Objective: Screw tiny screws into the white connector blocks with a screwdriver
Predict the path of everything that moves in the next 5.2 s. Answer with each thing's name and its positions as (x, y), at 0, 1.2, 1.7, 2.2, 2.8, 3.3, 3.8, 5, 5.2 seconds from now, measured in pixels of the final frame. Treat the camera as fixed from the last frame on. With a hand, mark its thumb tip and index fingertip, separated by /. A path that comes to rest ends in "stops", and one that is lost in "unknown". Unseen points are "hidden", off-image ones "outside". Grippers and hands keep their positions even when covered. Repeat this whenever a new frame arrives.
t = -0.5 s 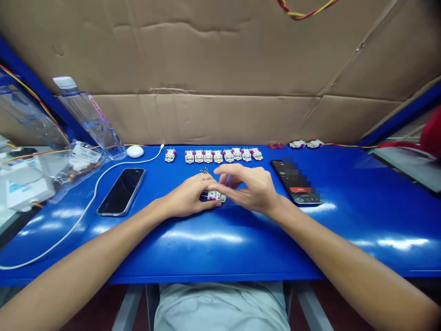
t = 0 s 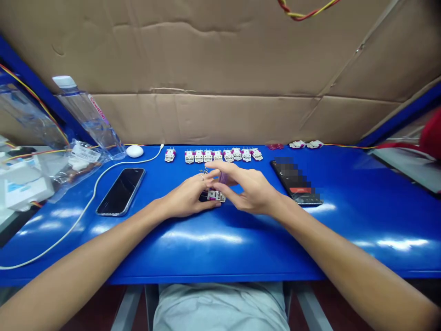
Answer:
purple-handled screwdriver: (223, 178) hidden hidden hidden (215, 189) (216, 190) (217, 184) (227, 162) (233, 159)
white and magenta connector block: (216, 196) (212, 197) (213, 196) (205, 201) (177, 171) (178, 159) hidden (179, 154) (179, 154)
white and magenta connector block: (189, 157) (189, 157) (189, 157) (189, 157) (189, 157) (189, 157) (188, 156) (210, 202) (212, 196)
left hand: (221, 203)/(219, 196) (221, 207)/(221, 199) (220, 206)/(221, 197) (203, 208)/(212, 202) (182, 177)/(180, 170) (177, 162)/(182, 154) (187, 162)/(193, 150) (210, 211)/(204, 201) (212, 204)/(205, 195)

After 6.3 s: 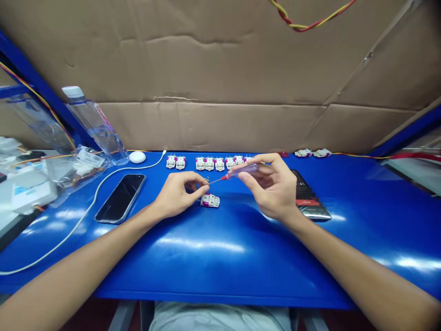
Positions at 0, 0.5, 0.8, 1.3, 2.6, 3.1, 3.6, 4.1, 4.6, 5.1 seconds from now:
purple-handled screwdriver: (236, 172) (230, 171) (226, 175) (220, 181) (223, 185) (221, 183) (223, 185) (220, 187) (221, 184) (219, 181)
left hand: (211, 187)/(209, 188) (216, 197)/(215, 201) (217, 201)/(212, 205) (213, 205)/(210, 207) (216, 208)/(214, 202) stops
right hand: (238, 174)/(248, 166) (227, 180)/(227, 150) (221, 187)/(219, 156) (216, 193)/(210, 166) (218, 196)/(217, 169) (222, 194)/(215, 167) (220, 196)/(215, 169) (220, 196)/(213, 170) (219, 195)/(212, 167) (219, 194)/(216, 165)

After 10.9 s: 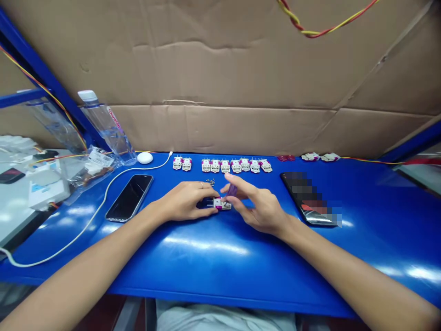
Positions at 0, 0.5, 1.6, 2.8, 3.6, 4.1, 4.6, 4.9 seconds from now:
purple-handled screwdriver: (231, 191) (232, 192) (232, 186) (240, 181) (231, 187) stops
left hand: (217, 211)/(217, 204) (216, 211)/(218, 203) (216, 211)/(218, 204) (212, 213)/(215, 203) (213, 215)/(217, 206) (211, 211)/(215, 203) (210, 190)/(207, 187) (208, 189)/(208, 191)
right hand: (227, 199)/(218, 177) (228, 200)/(222, 174) (229, 196)/(223, 170) (232, 185)/(233, 174) (225, 192)/(221, 186) (228, 188)/(226, 181) (229, 187)/(228, 181) (228, 190)/(226, 183)

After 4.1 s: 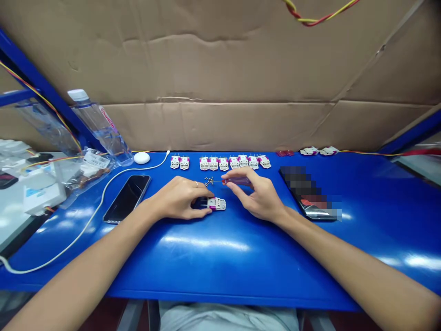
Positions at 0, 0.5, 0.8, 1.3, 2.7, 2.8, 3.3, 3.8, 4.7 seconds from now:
purple-handled screwdriver: (234, 181) (234, 181) (232, 183) (233, 183) (231, 177) (230, 177) (224, 181) (229, 178) (230, 180)
left hand: (210, 209)/(214, 201) (209, 188)/(206, 185) (207, 187)/(207, 188) (210, 188)/(209, 182) (219, 199)/(220, 203) (220, 200)/(221, 203) (216, 202)/(217, 205) (215, 208)/(218, 201) (219, 203)/(219, 206)
right hand: (227, 186)/(225, 178) (228, 185)/(227, 178) (227, 188)/(224, 181) (229, 188)/(227, 180) (223, 187)/(224, 154) (223, 187)/(224, 157) (222, 190)/(218, 162) (225, 189)/(225, 161) (227, 191)/(226, 164)

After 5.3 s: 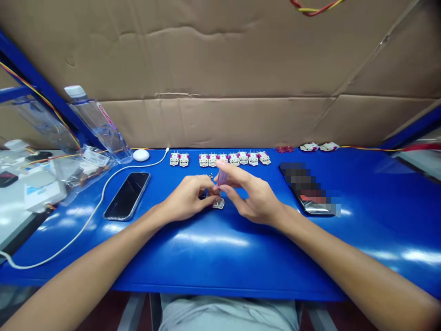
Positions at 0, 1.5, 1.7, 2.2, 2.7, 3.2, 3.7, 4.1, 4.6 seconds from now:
left hand: (220, 197)/(217, 203) (221, 196)/(215, 203) (220, 196)/(215, 202) (218, 198)/(213, 203) (219, 208)/(217, 201) stops

